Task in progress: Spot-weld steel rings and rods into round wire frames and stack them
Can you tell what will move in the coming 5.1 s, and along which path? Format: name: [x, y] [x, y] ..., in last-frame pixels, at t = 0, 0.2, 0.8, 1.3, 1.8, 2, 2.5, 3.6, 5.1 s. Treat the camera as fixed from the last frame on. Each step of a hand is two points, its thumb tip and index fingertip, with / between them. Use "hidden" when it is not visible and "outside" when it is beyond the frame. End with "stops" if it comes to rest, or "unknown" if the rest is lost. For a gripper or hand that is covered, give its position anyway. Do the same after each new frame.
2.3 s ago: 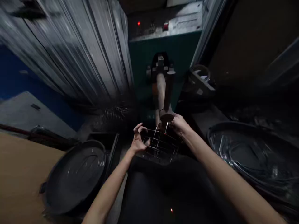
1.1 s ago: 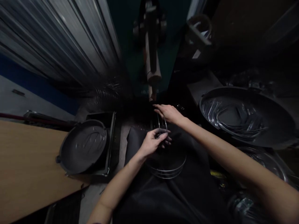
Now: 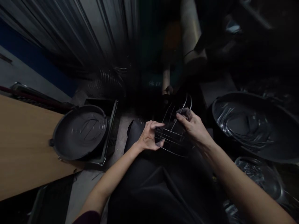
round wire basket frame with arched handles: [174, 132] [175, 118] [175, 109] [170, 139] [167, 139] [165, 140] [166, 138] [176, 117] [173, 104]
left hand: [164, 139]/[164, 122] [166, 128]/[164, 117] [164, 118]/[165, 109] [164, 159]/[162, 147] [170, 103]/[168, 107] [183, 111]/[178, 115] [169, 109]/[168, 115] [165, 125]/[165, 106] [163, 103]/[159, 84]
right hand: [176, 114]/[178, 114] [176, 97]/[178, 98] [181, 85]/[183, 87] [176, 124]/[177, 127] [176, 126]/[173, 131] [172, 126]/[171, 130] [176, 121]/[174, 128] [177, 96]/[181, 99] [173, 79]/[180, 80]

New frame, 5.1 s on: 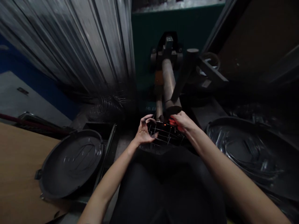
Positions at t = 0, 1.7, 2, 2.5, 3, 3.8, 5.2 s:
round wire basket frame with arched handles: [165, 134] [160, 134] [169, 138] [169, 155] outside outside [170, 182]
left hand: [157, 133]/[151, 117] [149, 131]/[144, 114] [153, 148]/[152, 126] [177, 157]/[179, 160] [168, 170]/[169, 174] [165, 163]/[167, 159] [157, 127]/[158, 124]
right hand: [163, 112]/[170, 113] [163, 107]/[167, 108] [180, 104]/[182, 110] [190, 167]/[182, 161] [242, 212]/[223, 191] [200, 173]/[191, 166] [175, 129]/[170, 127]

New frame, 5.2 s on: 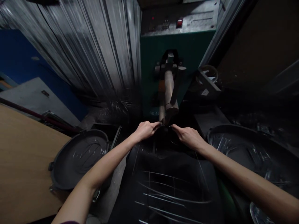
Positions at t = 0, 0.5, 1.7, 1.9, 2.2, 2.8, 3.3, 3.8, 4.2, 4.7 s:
round wire basket frame with arched handles: [169, 177] [171, 183] [169, 181] [176, 192] [178, 178] [156, 144] [159, 143] [154, 138] [151, 138] [149, 137]
small steel wire piece: hidden hidden hidden hidden hidden hidden [227, 176] [173, 133] [169, 130] [167, 128]
left hand: [159, 127]/[160, 126] [159, 126]/[160, 125] [157, 126]/[157, 128] [151, 135]/[154, 134] [140, 171]/[148, 180] [141, 146]/[143, 150] [143, 137]/[148, 141] [137, 134]/[142, 140] [134, 134]/[140, 139] [134, 130]/[138, 136]
right hand: [176, 130]/[171, 129] [174, 129]/[171, 128] [179, 134]/[180, 140] [189, 141]/[188, 146] [217, 149]/[209, 149] outside [230, 174]/[226, 172] [175, 133]/[175, 135] [169, 131]/[172, 133] [166, 128]/[170, 129]

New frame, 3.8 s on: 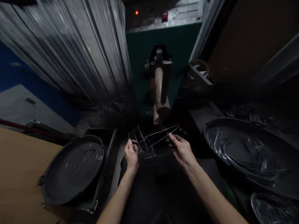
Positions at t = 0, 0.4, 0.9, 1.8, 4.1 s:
small steel wire piece: [167, 133] [163, 131] [160, 129] hidden hidden
left hand: [130, 138]/[136, 143] [127, 138]/[134, 142] [126, 133]/[132, 139] unknown
right hand: [169, 134]/[170, 135] [162, 132]/[167, 133] [160, 129]/[164, 130] [158, 151]/[158, 152] [253, 189]/[251, 192]

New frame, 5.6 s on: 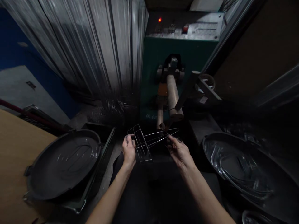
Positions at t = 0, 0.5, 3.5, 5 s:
right hand: [168, 136]/[171, 137] [173, 138]/[174, 140] [183, 179]/[185, 162] [244, 129]/[253, 142]

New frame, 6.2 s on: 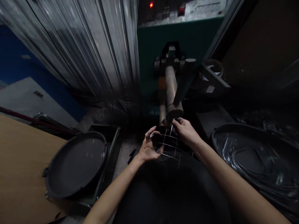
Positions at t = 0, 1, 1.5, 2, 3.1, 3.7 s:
round wire basket frame: [168, 148] [168, 140] [165, 141] [165, 141] [164, 143] [164, 144]
curved steel rod: [171, 129] [164, 131] [180, 134] [180, 134] [177, 131] [170, 131]
curved steel rod: hidden hidden hidden hidden [206, 135] [180, 124]
left hand: [163, 147]/[154, 128] [159, 136]/[153, 118] unknown
right hand: [169, 118]/[171, 121] [166, 114]/[171, 117] [232, 140]/[235, 141] [265, 172]/[280, 174] [204, 116]/[196, 124] [176, 112]/[176, 114]

